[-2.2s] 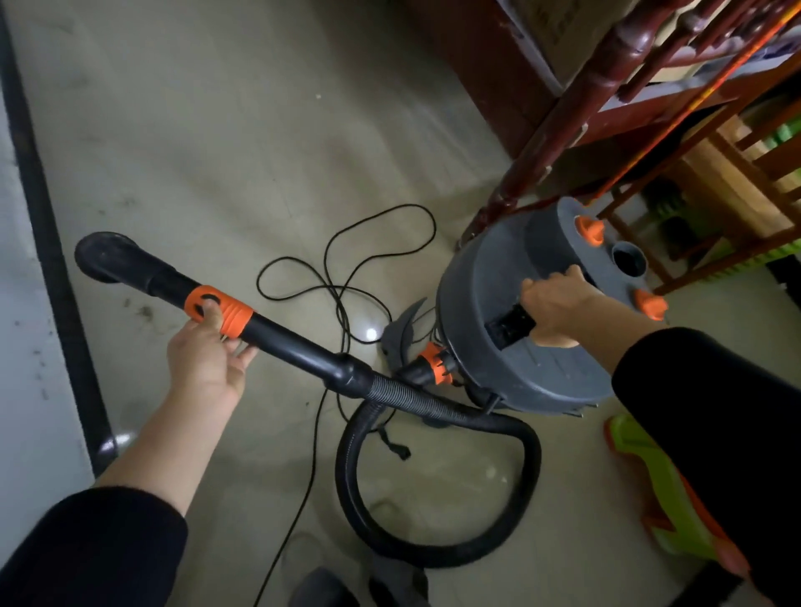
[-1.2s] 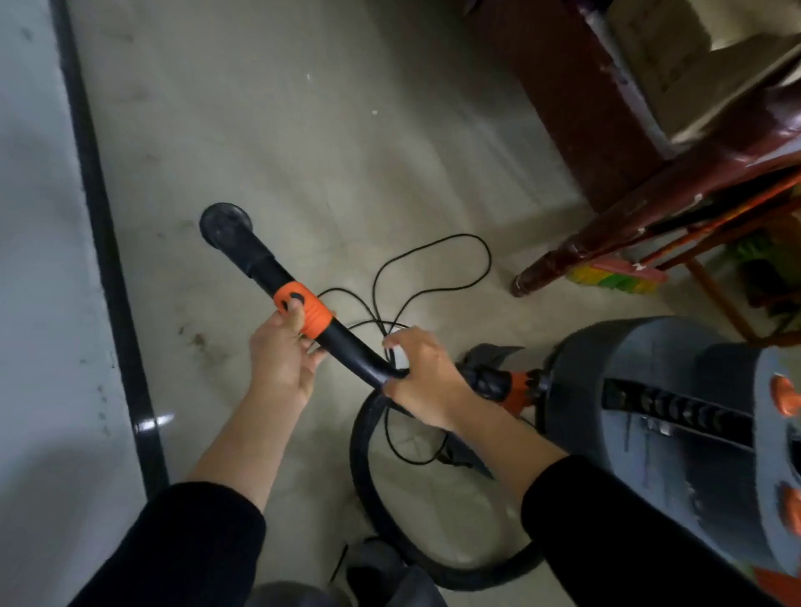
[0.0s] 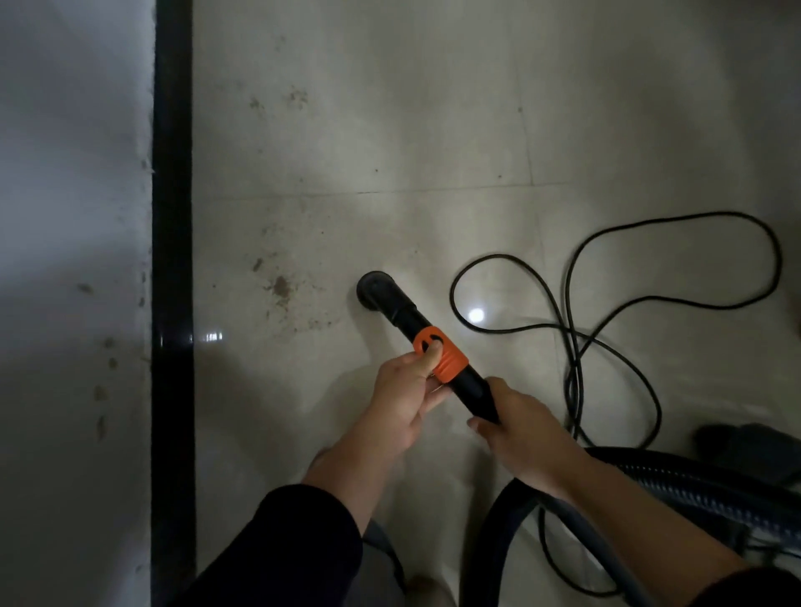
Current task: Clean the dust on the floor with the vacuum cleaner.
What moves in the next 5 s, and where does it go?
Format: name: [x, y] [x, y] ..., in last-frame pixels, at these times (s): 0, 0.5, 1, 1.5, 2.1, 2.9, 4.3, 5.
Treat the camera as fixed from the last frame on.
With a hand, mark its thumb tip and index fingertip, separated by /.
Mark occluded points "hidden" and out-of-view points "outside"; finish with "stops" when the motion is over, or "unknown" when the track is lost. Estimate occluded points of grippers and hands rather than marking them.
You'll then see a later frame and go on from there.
black vacuum wand with orange collar and hose: [446, 358] [444, 346] [465, 322] [481, 306] [425, 325] [407, 355] [380, 376] [345, 376]
left hand: [440, 347]/[448, 356] [440, 331]/[441, 334] [464, 308]/[462, 309] [481, 290]/[479, 295] [419, 309]/[422, 307] [399, 343]/[404, 338] [369, 363]/[378, 356] [332, 365]/[342, 357]
right hand: [467, 414]/[471, 395] [467, 398]/[481, 393] [481, 376]/[498, 369] [490, 361]/[510, 356] [448, 380]/[470, 371] [443, 406]/[452, 394] [424, 431]/[425, 411] [387, 430]/[383, 402]

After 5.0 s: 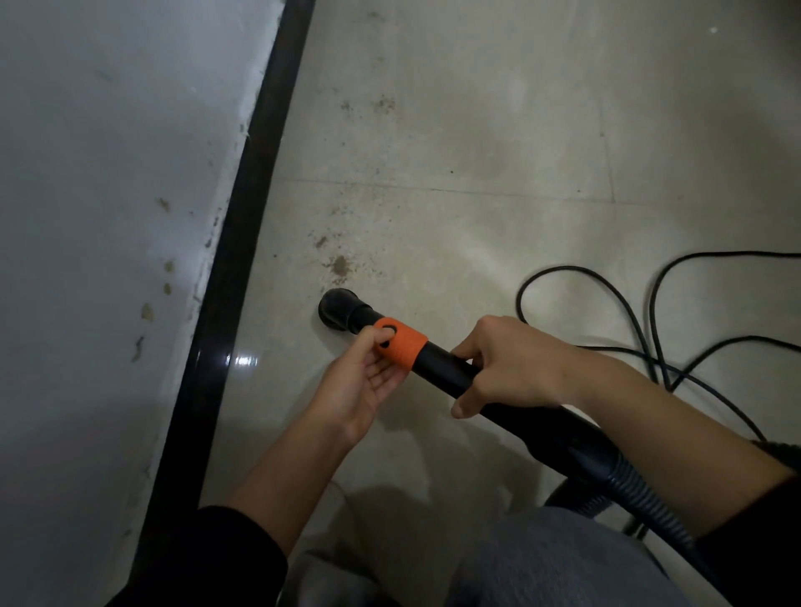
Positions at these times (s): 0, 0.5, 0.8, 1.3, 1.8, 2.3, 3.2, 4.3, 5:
black vacuum wand with orange collar and hose: [404, 344] [358, 353] [329, 363] [316, 351] [358, 342] [423, 341] [457, 326] [410, 314] [380, 307]
left hand: [391, 331]/[400, 331] [344, 342]/[349, 341] [316, 352]/[324, 350] [303, 341]/[314, 337] [344, 330]/[355, 325] [410, 328]/[417, 325] [446, 309]/[452, 313] [403, 294]/[408, 298] [375, 290]/[378, 293]
right hand: [449, 408]/[445, 380] [405, 408]/[404, 384] [377, 417]/[374, 390] [361, 405]/[356, 376] [401, 401]/[402, 376] [468, 408]/[462, 377] [500, 396]/[509, 381] [441, 371]/[463, 359] [413, 357]/[425, 346]

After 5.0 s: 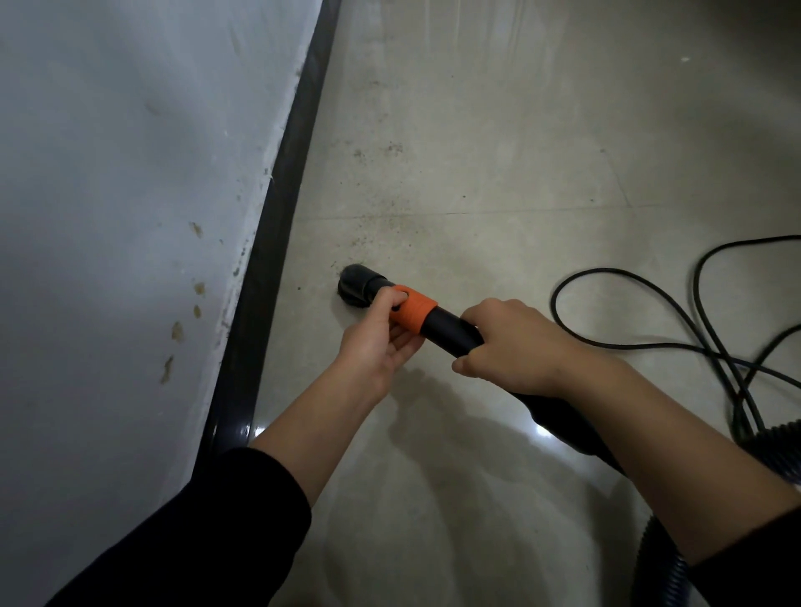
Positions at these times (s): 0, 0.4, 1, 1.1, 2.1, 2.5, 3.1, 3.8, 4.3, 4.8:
black vacuum wand with orange collar and hose: [414, 310] [399, 313] [367, 317] [362, 317] [367, 340] [365, 345] [341, 331] [360, 315] [390, 309] [423, 307]
left hand: [406, 295]/[409, 302] [390, 297]/[393, 305] [357, 301]/[364, 307] [352, 303]/[359, 308] [355, 327]/[361, 331] [354, 331]/[360, 336] [330, 321]/[335, 320] [349, 304]/[358, 304] [378, 298]/[386, 299] [409, 295]/[416, 298]
right hand: [457, 357]/[467, 345] [440, 359]/[447, 348] [401, 361]/[415, 351] [397, 362]/[409, 351] [416, 388]/[422, 381] [412, 393]/[421, 384] [388, 377]/[388, 367] [398, 367]/[408, 357] [423, 364]/[435, 354] [459, 363]/[469, 356]

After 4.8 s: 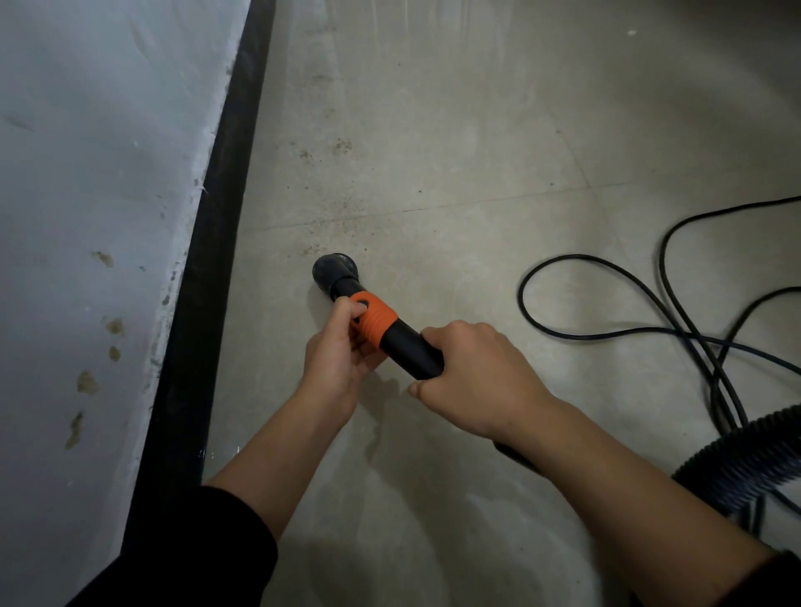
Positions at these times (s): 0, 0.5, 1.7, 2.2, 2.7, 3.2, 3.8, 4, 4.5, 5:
black vacuum wand with orange collar and hose: [377, 319] [406, 318] [475, 272] [504, 256] [520, 245] [465, 225] [449, 201] [445, 207] [442, 229] [419, 241]
left hand: [362, 306]/[372, 308] [392, 304]/[401, 306] [466, 258]/[469, 264] [493, 247]/[491, 256] [511, 231]/[508, 249] [457, 213]/[459, 231] [442, 199]/[454, 214] [442, 206]/[450, 222] [440, 230]/[446, 240] [418, 240]/[424, 248]
right hand: [419, 380]/[428, 371] [460, 378]/[463, 368] [505, 326]/[518, 315] [525, 308]/[541, 299] [531, 292]/[551, 285] [487, 273]/[507, 267] [461, 243]/[472, 243] [465, 249]/[473, 250] [465, 273]/[469, 274] [449, 285]/[453, 285]

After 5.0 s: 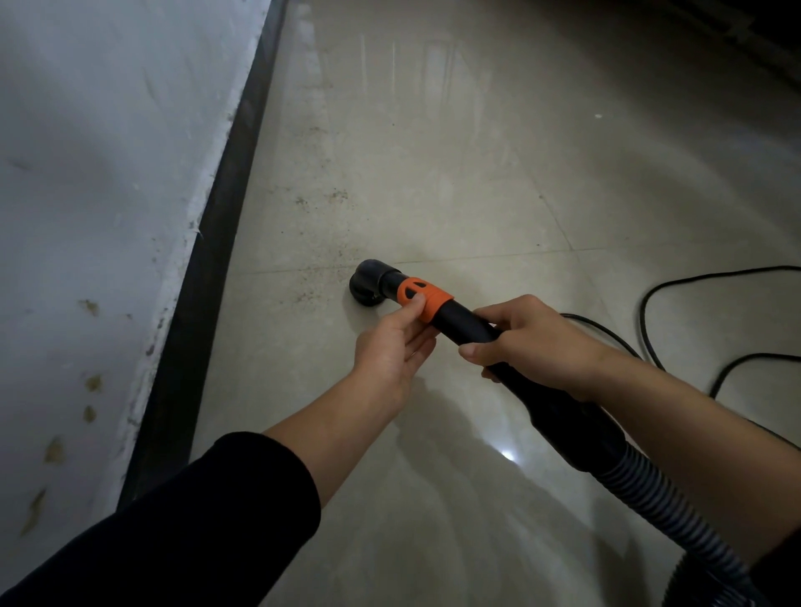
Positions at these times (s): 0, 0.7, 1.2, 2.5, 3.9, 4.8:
black vacuum wand with orange collar and hose: [427, 300] [375, 314] [327, 320] [290, 335] [378, 308] [411, 273]
left hand: [425, 298]/[428, 305] [373, 312]/[378, 319] [320, 319]/[325, 323] [279, 327]/[288, 333] [371, 304]/[375, 312] [409, 272]/[410, 285]
right hand: [459, 347]/[461, 346] [412, 359]/[412, 355] [364, 361]/[366, 361] [325, 385]/[332, 376] [403, 359]/[411, 351] [433, 323]/[441, 323]

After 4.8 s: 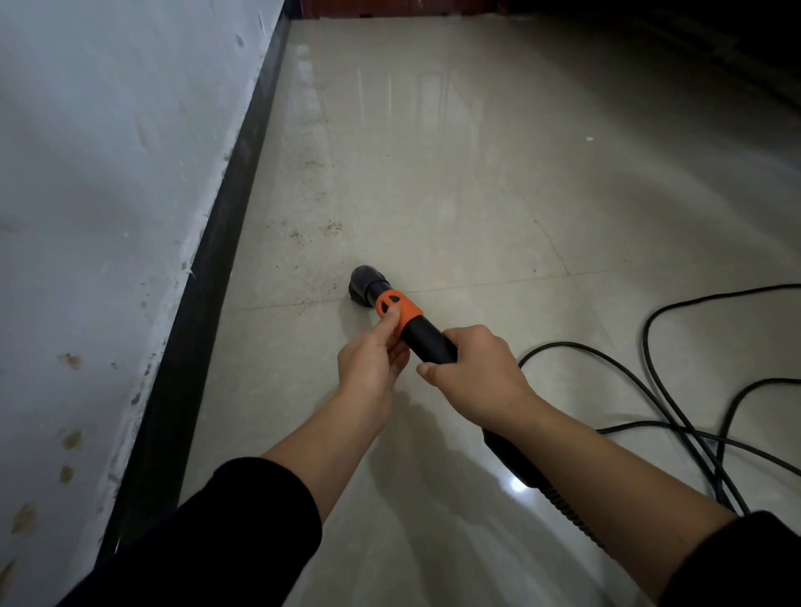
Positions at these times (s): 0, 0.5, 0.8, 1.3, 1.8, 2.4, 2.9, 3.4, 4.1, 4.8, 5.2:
black vacuum wand with orange collar and hose: [400, 310] [388, 294] [379, 291] [365, 300] [336, 310] [284, 324] [292, 319] [328, 284] [417, 235] [404, 217] [370, 233]
left hand: [399, 308]/[401, 321] [389, 296]/[389, 306] [382, 293]/[382, 301] [368, 301]/[366, 310] [337, 310]/[331, 319] [276, 320]/[285, 330] [283, 316]/[292, 322] [326, 276]/[336, 299] [417, 230]/[416, 257] [403, 218]/[404, 230] [368, 229]/[365, 248]
right hand: [425, 362]/[433, 361] [405, 337]/[414, 340] [396, 335]/[402, 337] [387, 345]/[389, 346] [358, 356]/[362, 357] [310, 371]/[312, 371] [316, 367]/[321, 363] [348, 324]/[357, 318] [441, 273]/[454, 253] [430, 257]/[442, 240] [395, 270]/[408, 258]

